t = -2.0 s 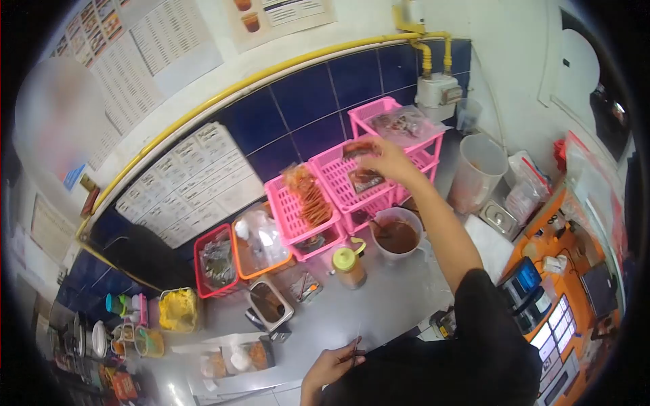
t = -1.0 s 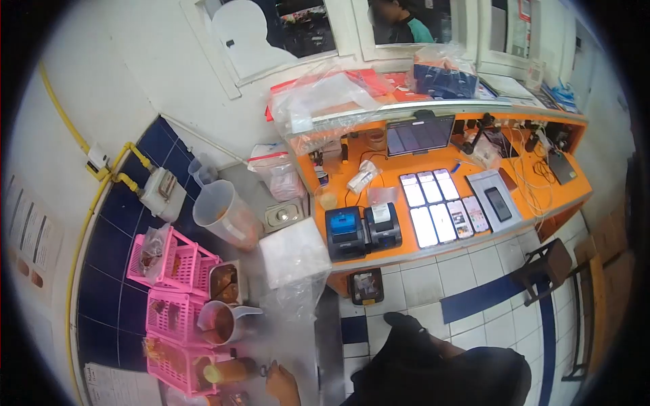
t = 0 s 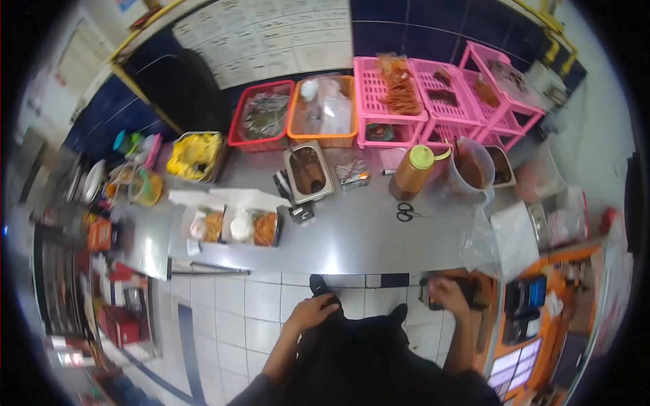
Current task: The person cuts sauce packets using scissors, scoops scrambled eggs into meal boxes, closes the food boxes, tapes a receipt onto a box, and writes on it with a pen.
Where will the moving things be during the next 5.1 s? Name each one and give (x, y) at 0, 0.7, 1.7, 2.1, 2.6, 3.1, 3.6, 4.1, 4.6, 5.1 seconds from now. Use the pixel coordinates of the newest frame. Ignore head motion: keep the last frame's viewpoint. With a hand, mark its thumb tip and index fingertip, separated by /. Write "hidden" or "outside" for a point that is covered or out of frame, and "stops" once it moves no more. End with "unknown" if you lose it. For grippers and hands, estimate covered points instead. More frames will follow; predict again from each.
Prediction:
dark sauce packet: hidden (270, 310) (259, 217) (259, 214) (259, 214) (259, 214) hidden hidden hidden hidden
left hand: (336, 307)/(329, 296) (267, 298)/(271, 301) (227, 218)/(228, 210) (215, 260)/(227, 248) (265, 258)/(278, 244) (308, 261)/(311, 247) (372, 208)/(373, 200) (368, 205)/(360, 190) (352, 231)/(353, 224) (350, 203)/(348, 178)
right hand: (431, 288)/(428, 288) (436, 93)/(431, 90) (264, 237)/(267, 223) (342, 324)/(343, 327) (370, 148)/(373, 148) (377, 153)/(379, 147) (375, 163)/(383, 161) (385, 165)/(390, 162) (379, 163)/(381, 162) (355, 207)/(355, 206)

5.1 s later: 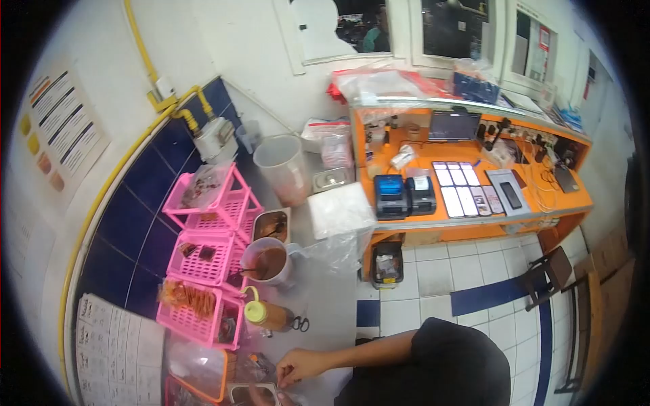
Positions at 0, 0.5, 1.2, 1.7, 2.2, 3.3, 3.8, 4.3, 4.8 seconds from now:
small clear zip bag: (281, 386) (296, 368) (313, 362) (309, 365) (305, 373) hidden hidden hidden (292, 379)
left hand: (276, 392)/(257, 388) (300, 370)/(294, 372) (309, 371)/(312, 368) (301, 372)/(301, 369) (302, 376)/(290, 366) (311, 372)/(306, 366) unknown
right hand: (283, 383)/(282, 380) (310, 362)/(302, 348) (316, 372)/(308, 362) (320, 368)/(304, 358) (317, 367)/(309, 364) (308, 367)/(296, 354) unknown

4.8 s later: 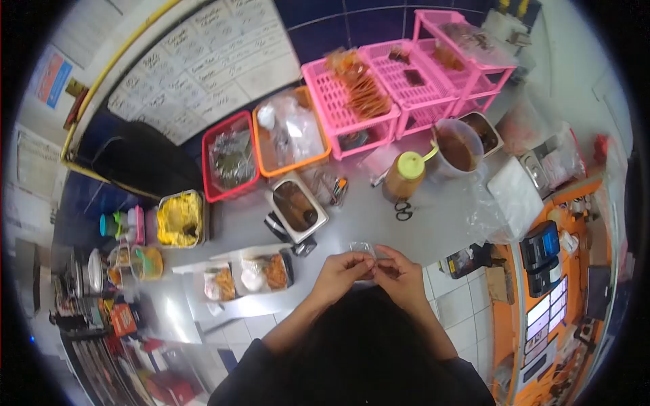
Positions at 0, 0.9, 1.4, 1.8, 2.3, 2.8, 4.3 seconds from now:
sauce squeeze bottle with green cap: (405, 177) (405, 177) (405, 177) (405, 177) (405, 177) (405, 177) (405, 198)
small clear zip bag: (363, 254) (358, 264) (359, 267) (354, 272) (344, 280) (355, 277) (346, 261)
left hand: (368, 262)/(373, 262) (353, 262)/(352, 247) (355, 267)/(360, 270) (352, 270)/(347, 272) (343, 268)/(339, 280) (354, 271)/(346, 262) (338, 260)/(355, 252)
right hand: (375, 270)/(378, 247) (365, 263)/(364, 261) (362, 272)/(362, 272) (357, 275)/(361, 271) (339, 316)/(345, 299) (366, 281)/(351, 274) (393, 215)/(377, 215)

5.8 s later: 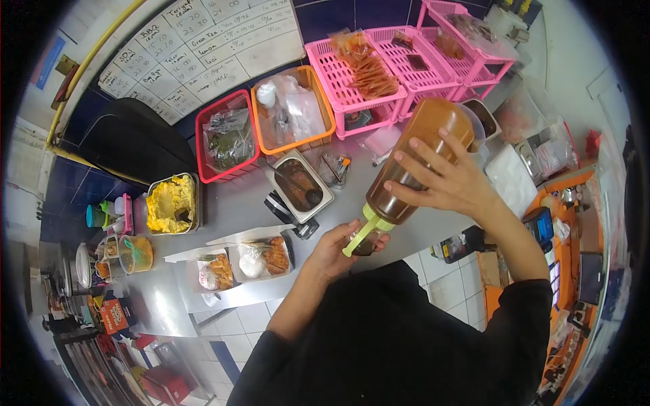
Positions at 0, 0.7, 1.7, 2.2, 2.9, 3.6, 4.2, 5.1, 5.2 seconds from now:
sauce squeeze bottle with green cap: (416, 164) (384, 168) (386, 158) stops
small clear zip bag: (366, 242) hidden hidden (288, 284) (265, 243) stops
black serving spoon: (183, 215) (183, 215) (183, 215) (183, 215) (183, 215) (177, 214) (191, 199) (177, 205) (175, 204)
left hand: (353, 219)/(380, 224) (332, 202)/(349, 200) (350, 253)/(348, 251) (239, 293)/(240, 291) (168, 310)/(172, 306) (137, 255)/(142, 252) (147, 236)/(152, 235) (148, 229)/(150, 227) (149, 228)/(152, 227)
right hand: (412, 185)/(392, 182) (376, 186)/(402, 157) (365, 254)/(358, 238) (265, 290)/(262, 269) (249, 152)/(253, 147) (178, 221)/(178, 219) (188, 204)/(182, 191) (172, 211)/(175, 210) (169, 211)/(171, 211)

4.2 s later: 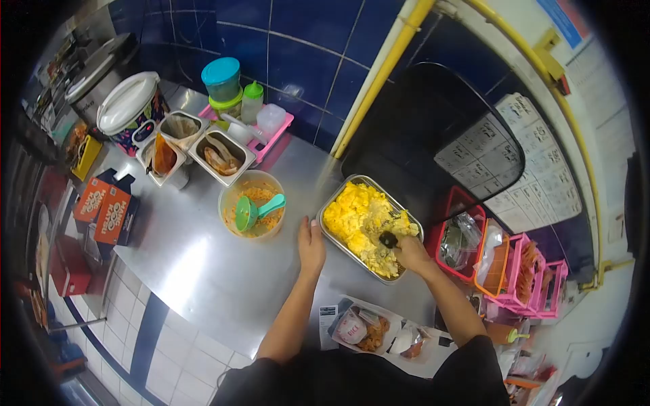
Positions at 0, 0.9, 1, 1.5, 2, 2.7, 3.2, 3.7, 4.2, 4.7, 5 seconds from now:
black serving spoon: (389, 241) (379, 237) (387, 240) (426, 257) (380, 336) (377, 200) (365, 232) (386, 251) (439, 336) (425, 357) (422, 312)
left hand: (313, 222)/(305, 217) (326, 218)/(317, 210) (325, 217)/(317, 210) (303, 235)/(301, 227) (303, 303)/(301, 290) (339, 236)/(322, 224) (341, 239)/(328, 225) stops
right hand: (397, 252)/(395, 228) (385, 245)/(380, 241) (391, 246)/(386, 245) (444, 273)/(438, 270) (384, 358)/(396, 340) (390, 218)/(393, 198) (382, 243)/(379, 227) (399, 253)/(393, 253) (467, 348)/(457, 337) (434, 367)/(444, 361) (455, 338)/(450, 325)

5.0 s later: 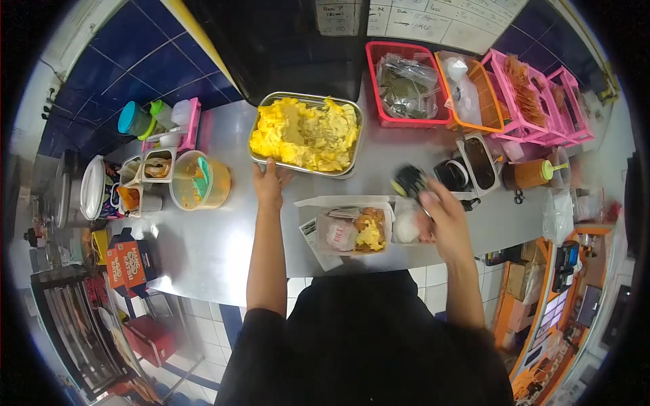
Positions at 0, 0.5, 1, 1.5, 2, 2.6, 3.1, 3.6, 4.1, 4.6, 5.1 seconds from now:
black serving spoon: (411, 183) (312, 123) stops
meal box with printed rice wrap and golden chicken: (353, 229) (353, 229) (337, 232) (328, 235) (328, 235) (328, 235) (328, 235) (328, 235) (333, 232) (330, 238) (330, 238)
meal box with white rice wrap and sauced chicken: (411, 223) (411, 223) (411, 223) (425, 225) (431, 222) (426, 226) stops
left hand: (269, 159)/(259, 157) (315, 242)/(306, 230) (331, 247)/(325, 237) (412, 249)/(418, 241) (398, 234)/(383, 217) (400, 240)/(390, 230) (406, 259)/(404, 255) (411, 260)/(410, 256) (299, 233)/(301, 228) (388, 242)/(392, 219) (397, 238)/(388, 221)
right hand: (424, 194)/(419, 181) (454, 236)/(461, 233) (475, 231)/(490, 219) (455, 242)/(456, 227) (467, 224)/(469, 210) (471, 213)/(474, 203) (474, 219)/(481, 213) (474, 211)/(477, 207) (476, 212)/(478, 207) (460, 235)/(457, 217) (453, 234)/(452, 216)

